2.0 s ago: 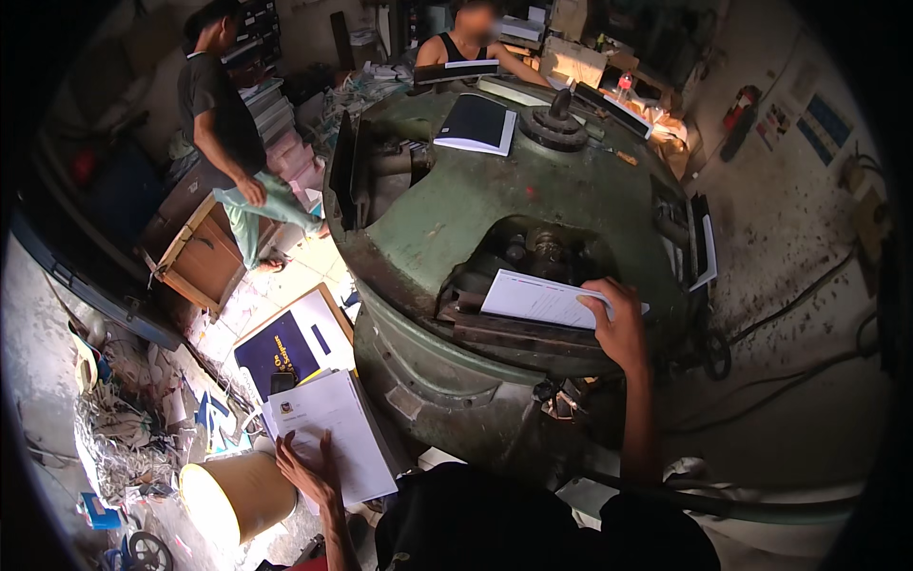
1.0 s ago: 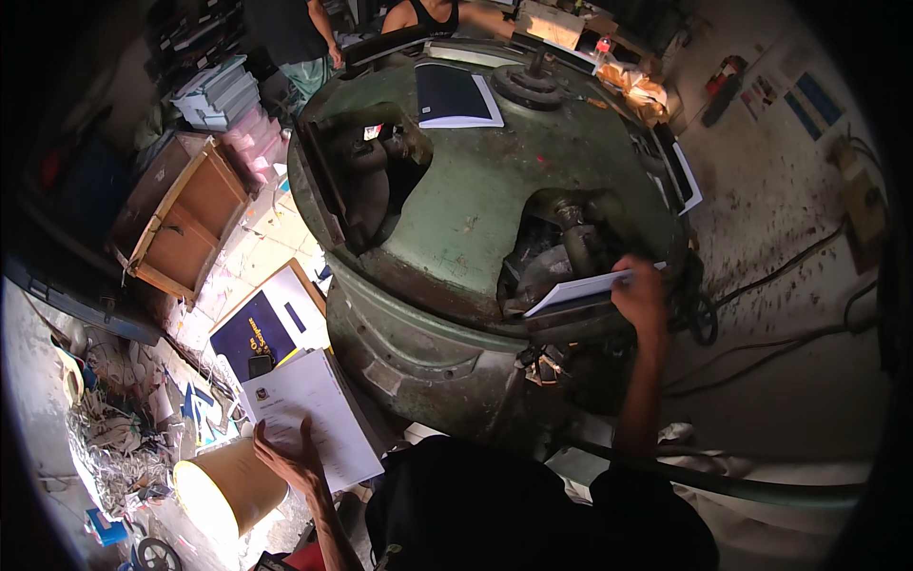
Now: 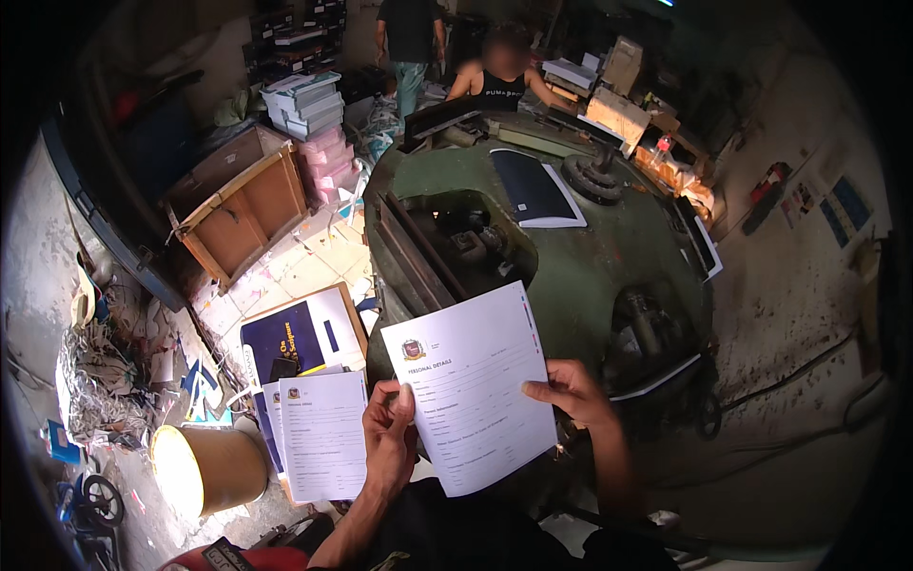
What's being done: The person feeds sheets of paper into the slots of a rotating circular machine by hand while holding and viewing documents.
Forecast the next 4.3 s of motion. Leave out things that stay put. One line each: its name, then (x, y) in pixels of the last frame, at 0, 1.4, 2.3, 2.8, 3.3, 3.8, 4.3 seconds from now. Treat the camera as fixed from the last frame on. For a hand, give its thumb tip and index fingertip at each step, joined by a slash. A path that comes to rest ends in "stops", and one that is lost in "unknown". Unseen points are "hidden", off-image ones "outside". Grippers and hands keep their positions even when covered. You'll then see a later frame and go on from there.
white printed paper booklet: (471, 388) (595, 309) (558, 320) (600, 335) (600, 351) (599, 360) (662, 241)
white printed paper booklet: (325, 435) (325, 435) (325, 435) (325, 435) (337, 387) (280, 391) (329, 356)
left hand: (400, 393)/(407, 390) (328, 432)/(261, 404) (322, 428)/(259, 400) (322, 426)/(257, 400) (289, 409)/(246, 391) (318, 414)/(265, 398) (334, 381)/(335, 376)
right hand: (523, 405)/(511, 382) (635, 332)/(644, 315) (595, 339)/(598, 327) (621, 346)/(623, 332) (619, 360)/(620, 348) (624, 350)/(628, 338) (538, 356)/(540, 339)

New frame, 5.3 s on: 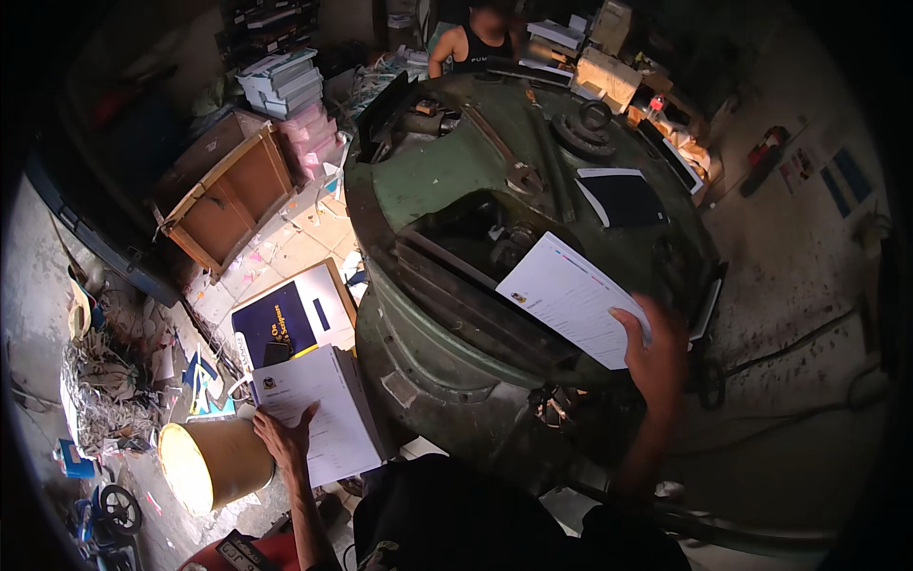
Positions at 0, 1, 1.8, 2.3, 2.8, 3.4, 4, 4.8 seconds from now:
white printed paper booklet: (573, 300) (569, 314) (601, 335) (609, 352) hidden hidden hidden (694, 264)
white printed paper booklet: (317, 414) (317, 414) (317, 414) (354, 402) (507, 348) (644, 297) (652, 300) (615, 300)
left hand: (314, 408)/(266, 408) (314, 409)/(263, 403) (313, 409)/(265, 403) (300, 394)/(299, 385) (423, 367)/(426, 363) (262, 383)/(247, 392) (263, 391)/(277, 404) unknown
right hand: (627, 311)/(636, 298) (593, 318)/(598, 309) (636, 335)/(644, 322) (624, 333)/(630, 320) (556, 359)/(547, 345) (692, 299)/(692, 297) (692, 298)/(698, 284) (665, 289)/(668, 279)

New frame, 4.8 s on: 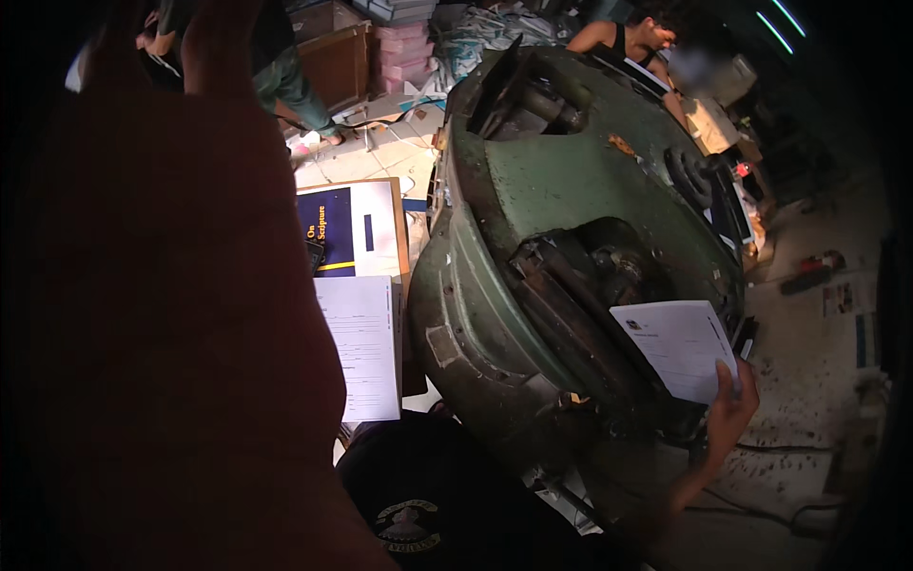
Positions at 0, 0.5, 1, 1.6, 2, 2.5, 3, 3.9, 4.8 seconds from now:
white printed paper booklet: (679, 347) (655, 360) (661, 383) (650, 382) (751, 307) stops
white printed paper booklet: (357, 348) (357, 348) (357, 348) (357, 348) (381, 354) (653, 340) (749, 375) (732, 362) (677, 375)
right hand: (726, 362)/(729, 353) (685, 370)/(692, 361) (678, 396)/(682, 385) (663, 395)/(668, 384) (653, 373)/(663, 357) (671, 382)/(675, 355) (766, 412)/(765, 410) (763, 397)/(770, 396) (716, 394)/(721, 385)

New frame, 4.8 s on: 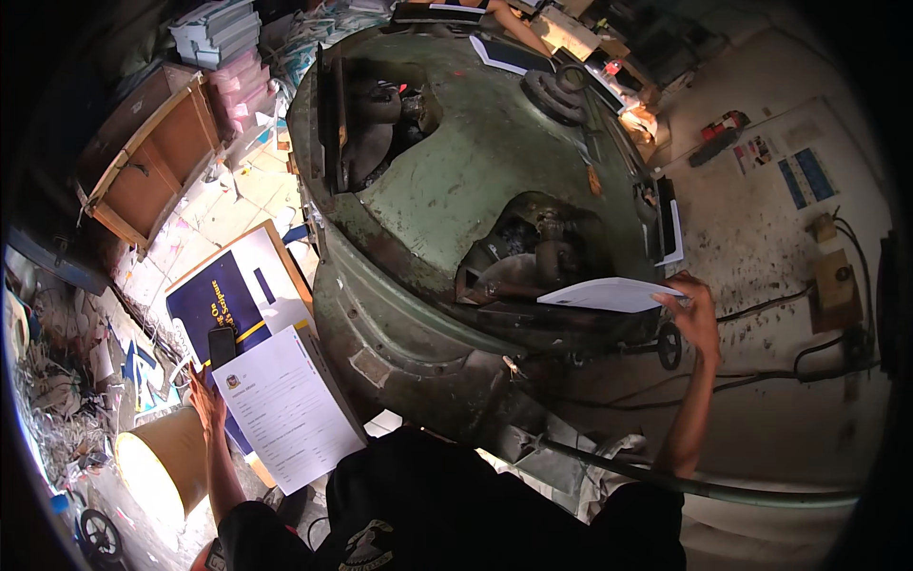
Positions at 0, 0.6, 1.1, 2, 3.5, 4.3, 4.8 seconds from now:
white printed paper booklet: (611, 294) (575, 311) (567, 324) (729, 305) stops
white printed paper booklet: (288, 408) (288, 408) (288, 408) (288, 408) (307, 408) (614, 296) (581, 313)
white printed paper booklet: hidden hidden hidden hidden (230, 388) (230, 388) (294, 406)
left hand: (215, 383)/(192, 359) (207, 393)/(183, 366) (244, 386)/(222, 358) (227, 379)/(206, 352) (281, 387)/(240, 391) (305, 409)/(231, 411) (254, 403)/(240, 397)
right hand: (658, 297)/(659, 286) (626, 306)/(624, 300) (633, 300)/(635, 297) (669, 313)/(669, 305) (434, 409)/(421, 381) (656, 298)/(661, 287) (620, 308)/(617, 303)

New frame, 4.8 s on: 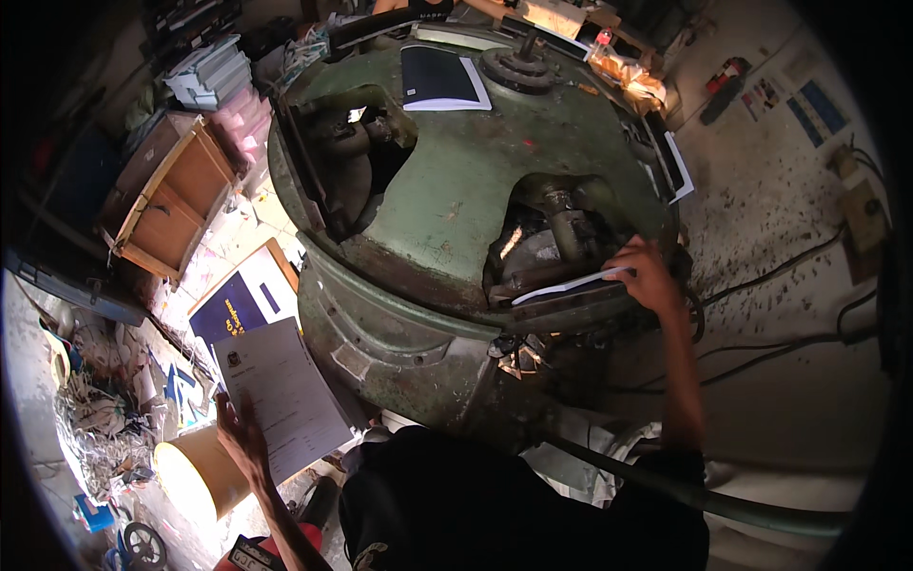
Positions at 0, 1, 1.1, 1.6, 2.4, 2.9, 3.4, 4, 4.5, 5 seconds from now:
white printed paper booklet: (573, 284) hidden hidden hidden hidden (672, 175) stops
white printed paper booklet: (282, 398) (622, 229) (640, 226) (602, 255) (666, 254) (550, 236) (539, 252) (564, 276) (715, 206) (715, 206)
white printed paper booklet: hidden (280, 399) (280, 399) (280, 399) (280, 399) (280, 399) (280, 399) (279, 398) (299, 338) (439, 271)
left hand: (242, 395)/(233, 391) (197, 362)/(182, 343) (218, 378)/(202, 355) (250, 387)/(239, 363) (237, 390)/(212, 377) (283, 398)/(219, 399) (277, 394)/(220, 396) (235, 393)/(237, 396) (240, 354)/(255, 353) (350, 308)/(359, 287)
right hand: (615, 272)/(611, 267) (678, 257)/(680, 249) (706, 261)/(711, 251) (696, 297)/(693, 272) (738, 288)/(737, 264) (639, 246)/(645, 233) (601, 259)/(605, 245) (604, 274)/(602, 265) (565, 280)/(564, 251) (506, 260)/(496, 243)

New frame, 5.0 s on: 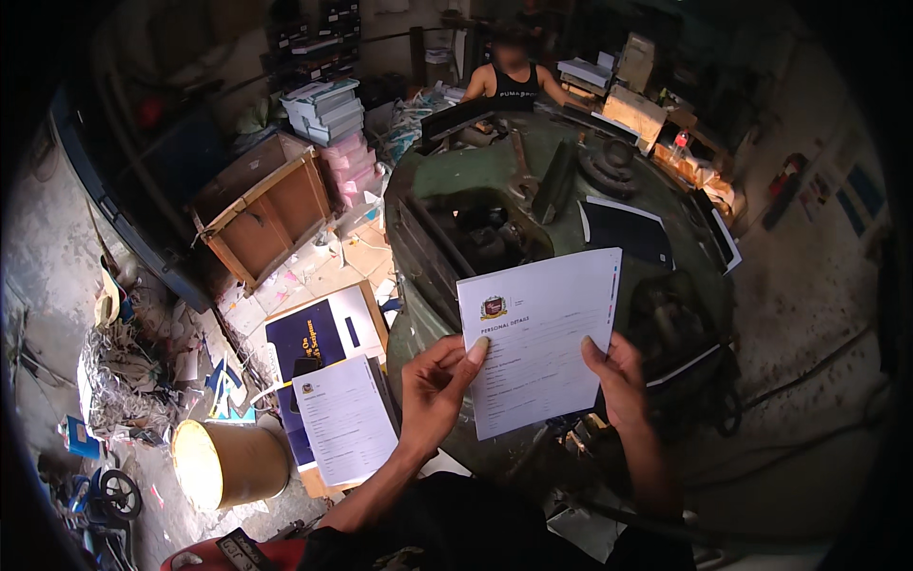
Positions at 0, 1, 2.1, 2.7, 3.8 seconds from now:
white printed paper booklet: (539, 340) (603, 319) (587, 335) (623, 354) (712, 332)
white printed paper booklet: (345, 420) (345, 420) (345, 420) (396, 394) (470, 358)
left hand: (477, 349)/(481, 337) (343, 387)/(302, 363) (332, 409)/(298, 409) (318, 407)/(295, 400) (400, 372)/(395, 357)
right hand: (587, 341)/(581, 328) (645, 327)/(654, 313) (599, 340)/(608, 335) (640, 356)/(645, 341) (576, 379)/(558, 336)

